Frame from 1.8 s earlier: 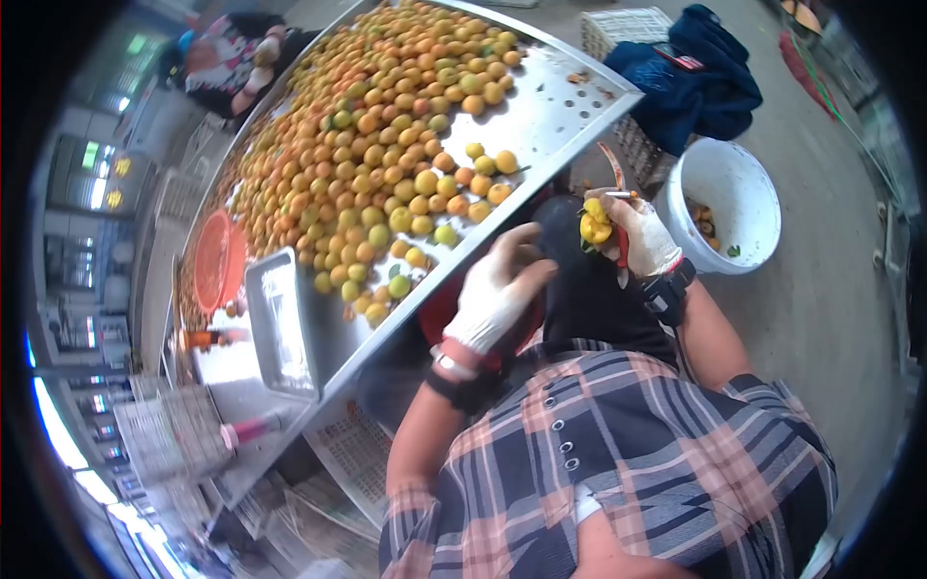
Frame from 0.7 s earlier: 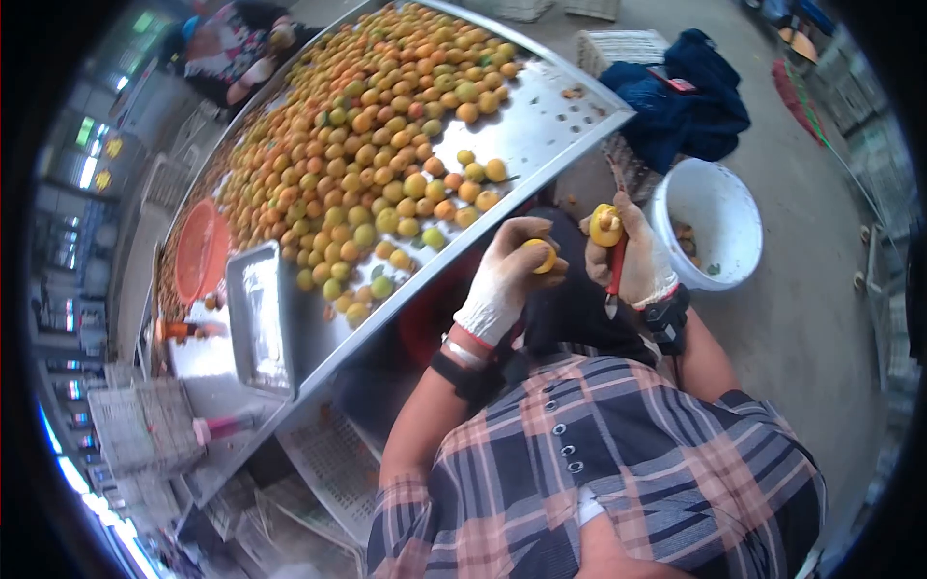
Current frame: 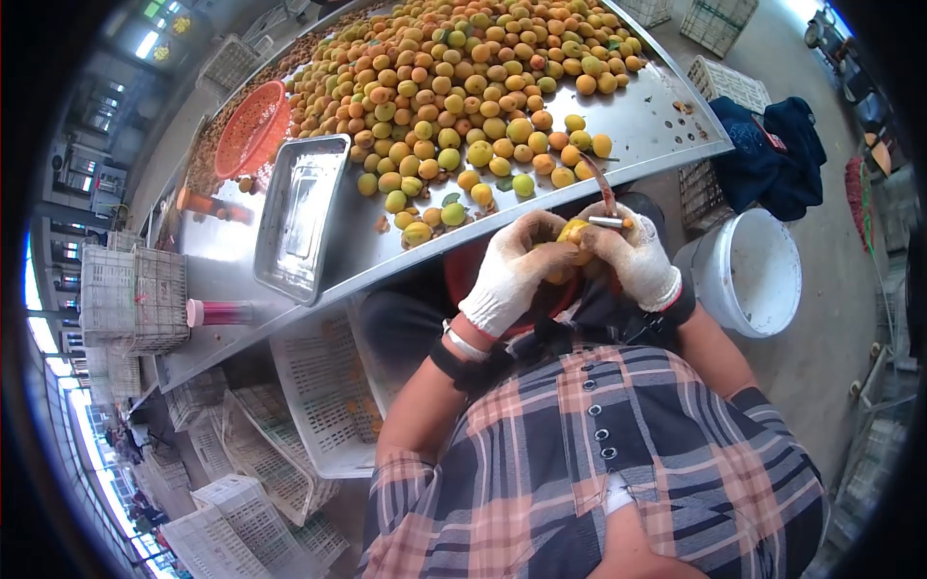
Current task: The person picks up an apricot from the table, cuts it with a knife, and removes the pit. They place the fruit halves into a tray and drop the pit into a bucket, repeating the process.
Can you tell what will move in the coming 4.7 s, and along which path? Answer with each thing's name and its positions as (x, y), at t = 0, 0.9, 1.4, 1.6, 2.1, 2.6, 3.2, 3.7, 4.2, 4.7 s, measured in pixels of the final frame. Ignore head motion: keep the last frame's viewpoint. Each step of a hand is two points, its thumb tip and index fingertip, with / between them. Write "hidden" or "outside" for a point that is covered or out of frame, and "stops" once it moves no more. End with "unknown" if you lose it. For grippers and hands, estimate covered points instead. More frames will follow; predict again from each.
red-handled curved knife: (611, 217) (584, 214) (637, 155) (618, 159) (594, 169) (592, 175) (608, 176) (592, 195) (590, 191) (599, 174)
cut yellow apricot: (574, 239) (529, 241) (515, 252) (514, 254) (515, 264) (521, 275) (521, 258) (532, 265) (543, 278) (520, 258)
left hand: (572, 252)/(568, 233) (553, 265)/(545, 226) (531, 262)/(534, 224) (528, 270)/(533, 228) (539, 282)/(534, 244) (549, 288)/(541, 256) (546, 266)/(529, 229) (562, 278)/(551, 254) (569, 292)/(559, 261) (540, 267)/(524, 240)
right hand: (587, 230)/(577, 222) (546, 230)/(538, 211) (601, 135)/(586, 102) (569, 141)/(566, 96) (547, 161)/(540, 116) (540, 168)/(530, 134) (562, 187)/(544, 167) (539, 211)/(533, 192) (555, 205)/(544, 199) (559, 173)/(543, 172)

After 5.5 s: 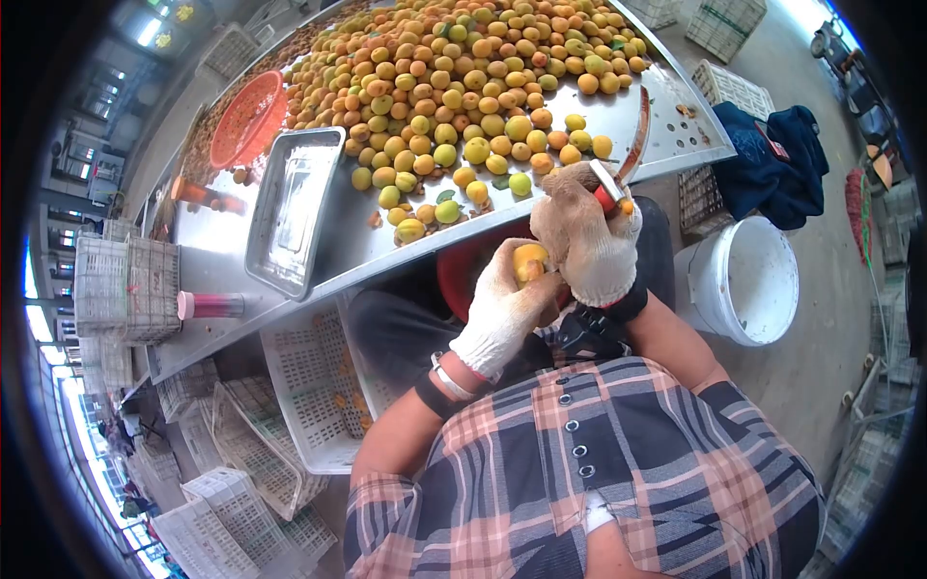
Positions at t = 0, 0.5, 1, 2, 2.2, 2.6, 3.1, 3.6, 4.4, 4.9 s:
red-handled curved knife: (607, 193) (607, 202) (598, 199) (607, 179) (595, 202) (596, 193) (583, 205) (600, 199) (585, 207) (579, 202)
cut yellow apricot: (530, 262) (533, 270) (537, 288) (532, 276) (530, 275) (534, 285) (530, 289) (516, 275) (523, 281) (526, 285)
left hand: (558, 279)/(544, 253) (558, 283)/(547, 260) (562, 299)/(550, 275) (564, 291)/(546, 265) (559, 288)/(540, 261) (557, 303)/(541, 267) (547, 310)/(535, 273) (542, 293)/(528, 262) (551, 289)/(536, 264) (552, 298)/(538, 267)
right hand: (563, 191)/(558, 177) (554, 209)/(551, 188) (562, 210)/(549, 200) (565, 169)/(562, 176) (546, 189)/(545, 193) (564, 181)/(559, 194) (561, 185)/(546, 210) (561, 182)/(547, 196) (530, 211)/(527, 201) (528, 198)/(521, 202)

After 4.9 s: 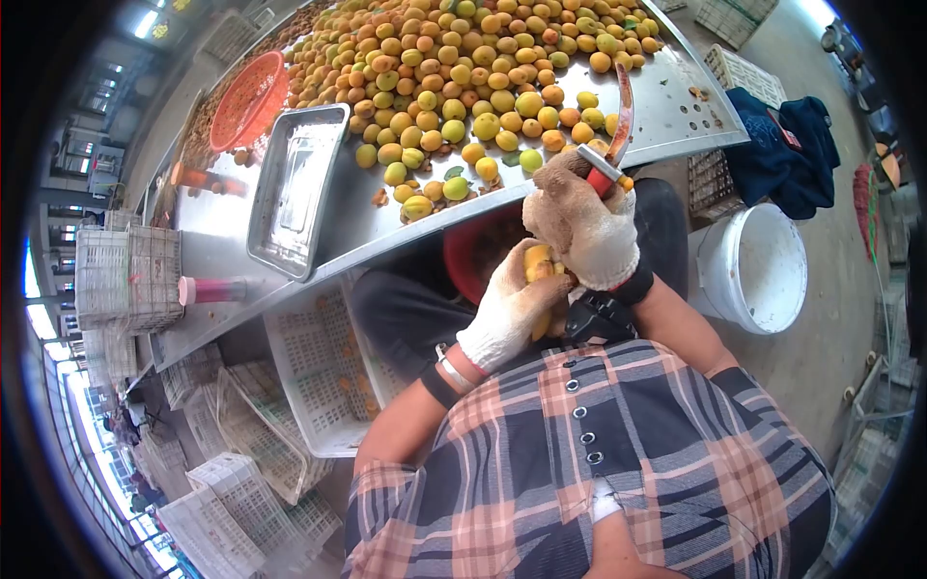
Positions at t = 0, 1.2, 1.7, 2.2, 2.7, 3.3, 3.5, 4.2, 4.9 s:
red-handled curved knife: (601, 177) (606, 196) (582, 218) (593, 172) (610, 175) (588, 212) (592, 195) (606, 200) (573, 225)
cut yellow apricot: (540, 263) (531, 255) (524, 259) (528, 268) (524, 262) (523, 265) (524, 264) (524, 269) (526, 279)
left hand: (567, 277)/(552, 245) (547, 261)/(543, 243) (545, 262)/(546, 252) (538, 275)/(544, 255) (517, 260)/(530, 246) (526, 264)/(526, 247) (530, 273)/(530, 250) (544, 281)/(539, 257) (553, 286)/(545, 262)
right hand: (547, 171)/(539, 175) (547, 196)/(543, 184) (524, 220)/(520, 200) (548, 175)/(540, 180) (558, 175)/(547, 175) (528, 215)/(526, 199) (533, 195)/(529, 191) (549, 200)/(543, 190) (513, 241)/(512, 232)

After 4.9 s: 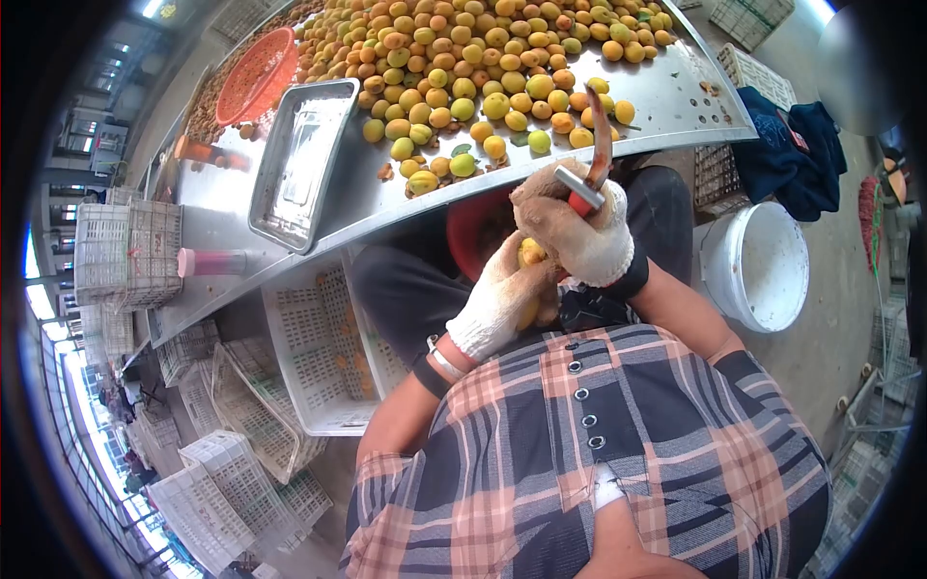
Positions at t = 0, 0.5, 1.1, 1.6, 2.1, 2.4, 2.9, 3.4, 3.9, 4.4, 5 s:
red-handled curved knife: (584, 197) (601, 156) (582, 162) (580, 169) (569, 176) (584, 155) (525, 197) (536, 180) (657, 152) (694, 161) (698, 181)
cut yellow apricot: (532, 253) (534, 255) (536, 262) (541, 264) (543, 266) (517, 249) (509, 235) (370, 273) hidden hidden hidden
apricot pit: hidden hidden hidden hidden hidden (516, 248) (505, 240) (495, 232) hidden hidden hidden
left hand: (559, 261)/(551, 238) (559, 264)/(548, 245) (560, 272)/(544, 235) (562, 284)/(548, 238) (540, 277)/(542, 249) (532, 251)/(535, 253) (518, 250)/(513, 234) (378, 267)/(380, 261) (299, 293)/(292, 290) (433, 140)/(428, 126) (603, 114)/(592, 104)
right hand: (523, 209)/(522, 200) (557, 155)/(549, 163) (540, 163)/(541, 174) (549, 159)/(544, 184) (548, 162)/(539, 188) (566, 142)/(550, 169) (492, 212)/(495, 216) (510, 195)/(519, 200) (643, 142)/(632, 154) (686, 154)/(666, 160) (682, 177)/(672, 171)

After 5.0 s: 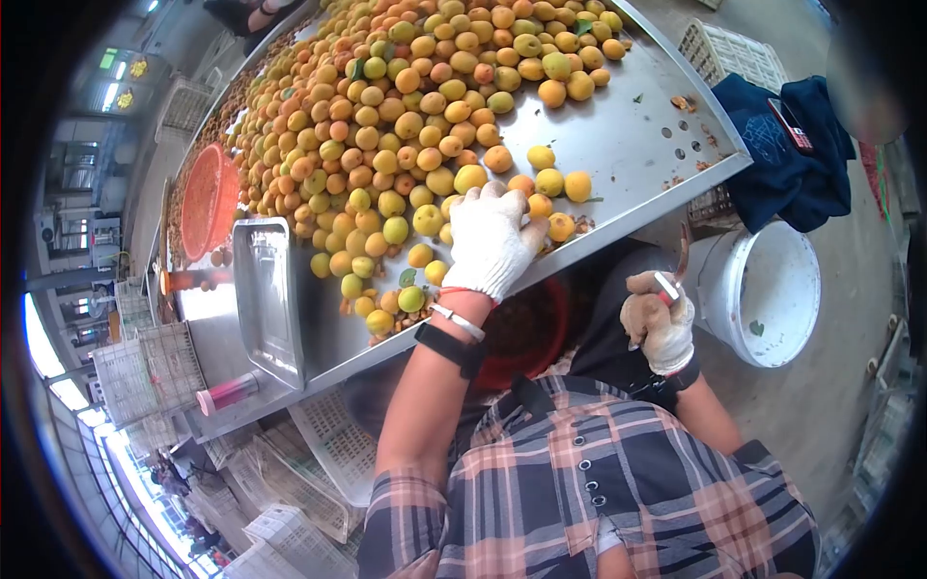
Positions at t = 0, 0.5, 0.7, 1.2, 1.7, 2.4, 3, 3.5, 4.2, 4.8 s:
red-handled curved knife: (668, 294) (676, 290) (670, 292) (581, 307) (431, 405) (398, 369) (412, 376) (429, 424) (424, 422) (422, 415)
orange apricot: (519, 214) (533, 205) (532, 211) (482, 287) (430, 388) (414, 363) (413, 377) (391, 403) (377, 394) (372, 401)
left hand: (543, 224)/(527, 210) (540, 209)/(535, 188) (527, 225)/(535, 200) (490, 329)/(484, 276) (444, 428)/(418, 389) (411, 386)/(393, 362) (410, 401)/(413, 377) (402, 442)/(371, 410) (394, 435)/(353, 403) (389, 438)/(346, 411)
right hand: (646, 296)/(636, 282) (654, 297)/(646, 279) (645, 300)/(640, 281) (578, 317)/(554, 315) (430, 426)/(430, 405) (396, 389)/(414, 374) (404, 391)/(421, 382) (430, 447)/(436, 428) (427, 445)/(435, 425) (422, 438)/(427, 417)

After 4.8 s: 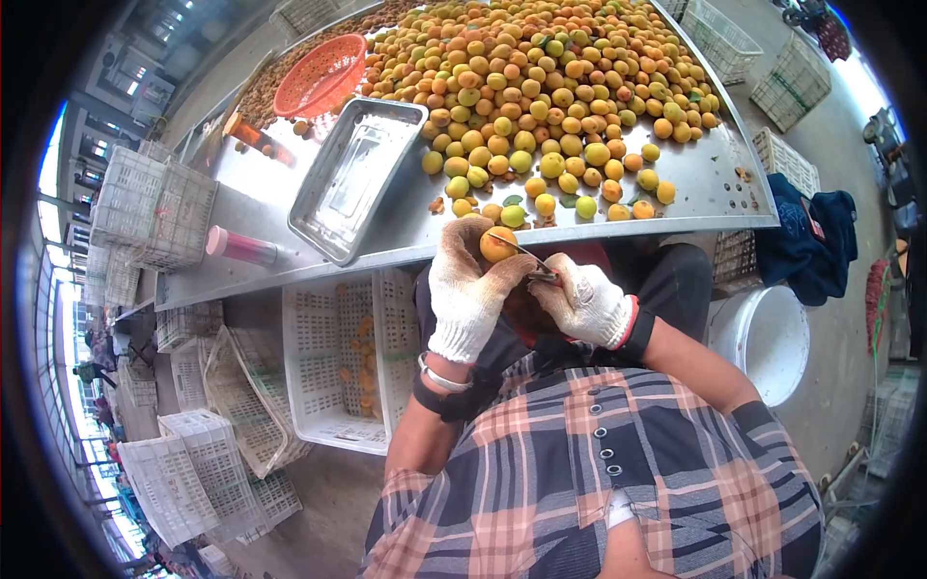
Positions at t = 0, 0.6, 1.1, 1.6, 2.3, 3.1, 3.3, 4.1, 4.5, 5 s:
red-handled curved knife: (545, 269) (544, 263) (547, 255) (550, 243) (542, 246) (559, 247) (563, 256) (605, 208) (554, 213) (560, 231)
orange apricot: (498, 243) (505, 230) (515, 221) (510, 210) (517, 222) (532, 225) (536, 230) (552, 236) hidden hidden
left hand: (530, 260)/(491, 226) (527, 248)/(500, 211) (499, 220)/(512, 198) (503, 210)/(517, 190) (481, 210)/(530, 206) (550, 228)/(544, 203) (552, 234)/(548, 209) (550, 243)/(547, 224) (552, 246)/(554, 220) (528, 236)/(546, 239)
right hand: (533, 293)/(544, 277) (531, 286)/(548, 273) (532, 278)/(548, 265) (535, 267)/(548, 256) (529, 269)/(534, 234) (542, 268)/(535, 255) (548, 274)/(536, 273) (569, 209)/(579, 207) (549, 214)/(568, 222) (550, 235)/(572, 232)

